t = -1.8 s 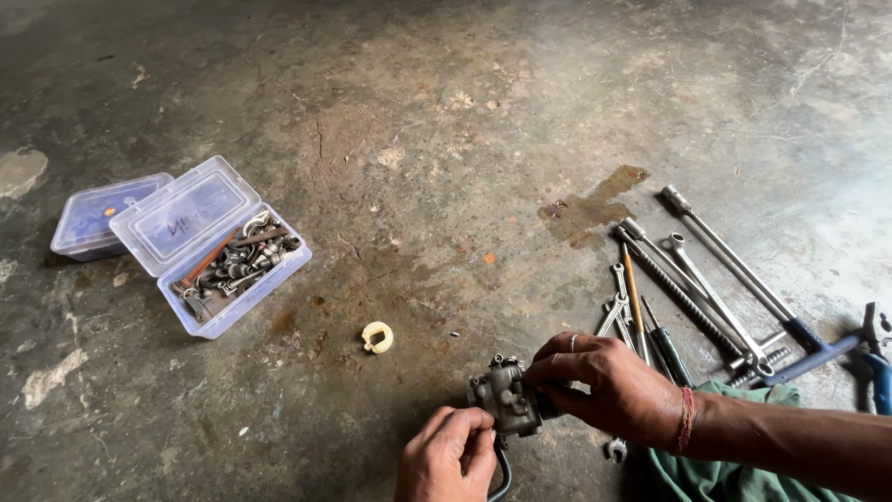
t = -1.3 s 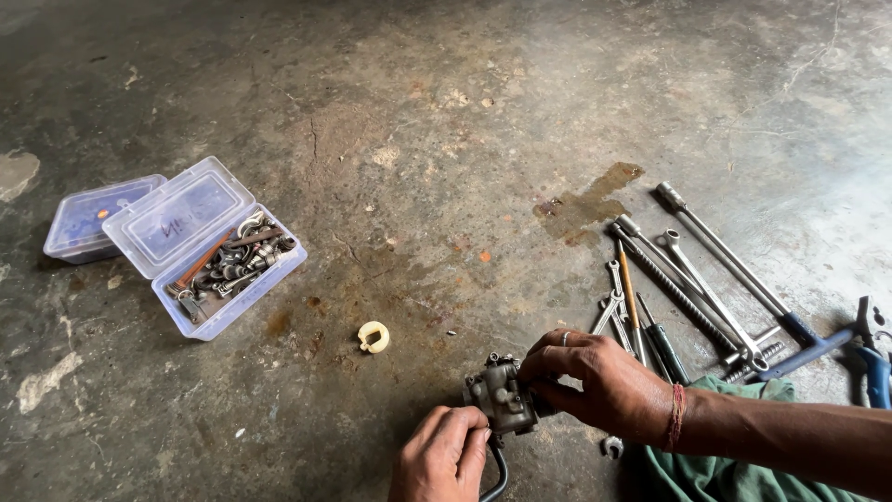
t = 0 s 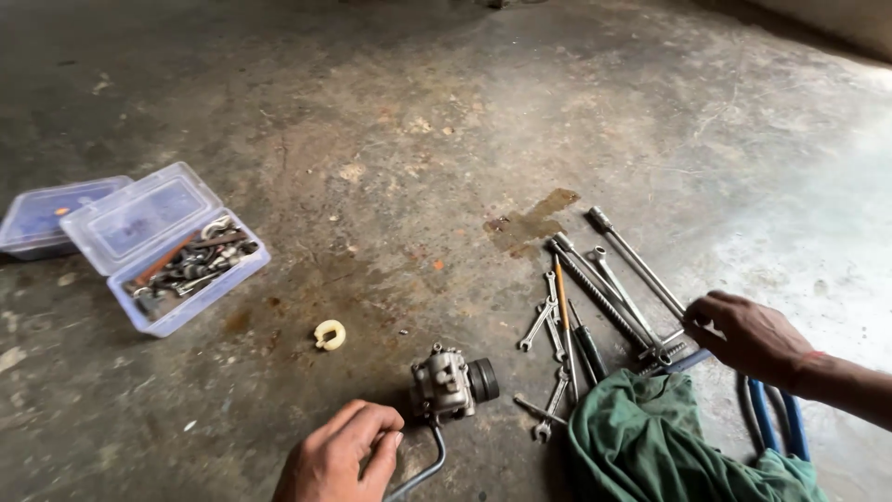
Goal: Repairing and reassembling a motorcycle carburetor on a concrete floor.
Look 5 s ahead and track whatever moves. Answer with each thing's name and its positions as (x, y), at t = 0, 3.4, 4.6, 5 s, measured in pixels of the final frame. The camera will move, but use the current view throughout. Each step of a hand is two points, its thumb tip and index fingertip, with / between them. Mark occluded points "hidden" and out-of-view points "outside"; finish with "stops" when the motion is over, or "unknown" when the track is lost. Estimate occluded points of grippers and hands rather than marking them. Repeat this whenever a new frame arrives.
metal carburetor with black hose: (449, 383) (449, 383) (477, 375) (479, 375)
green cloth rag: (662, 449) (715, 409) stops
left hand: (391, 437)/(392, 418) (582, 424)/(578, 433) (476, 316)/(478, 329) (478, 320)/(479, 330)
right hand: (685, 329)/(687, 322) (594, 457)/(596, 432) (481, 270)/(473, 198) (481, 276)/(473, 208)

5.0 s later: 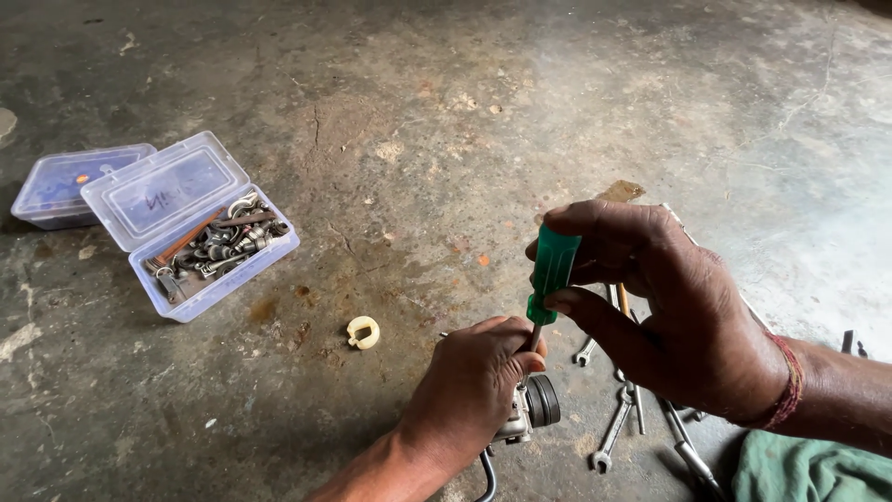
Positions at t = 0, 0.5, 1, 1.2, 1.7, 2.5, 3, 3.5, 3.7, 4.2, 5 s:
metal carburetor with black hose: (521, 406) (525, 404) (560, 430) (549, 422) (538, 394) (513, 398) stops
green-handled screwdriver: (549, 286) (552, 298) (576, 327) (599, 328) (619, 308) (581, 316) (566, 337) (566, 345) (566, 357) (554, 393) (575, 388)
left hand: (538, 351)/(537, 363) (541, 353)/(542, 358) (569, 383)/(561, 400) (536, 384)/(546, 389) (542, 430)/(543, 352) (509, 429)/(516, 358) (507, 430)/(515, 363) (507, 436)/(517, 375) (507, 428)/(517, 372) (511, 445)/(516, 385) (513, 451)/(517, 384)
right hand: (561, 305)/(564, 218) (561, 314)/(569, 244) (579, 336)/(582, 282) (597, 342)/(600, 261) (628, 335)/(649, 257) (578, 353)/(605, 254) (563, 367)/(591, 300) (579, 364)/(583, 304) (577, 378)/(593, 318) (562, 420)/(576, 378) (570, 371)/(595, 316)

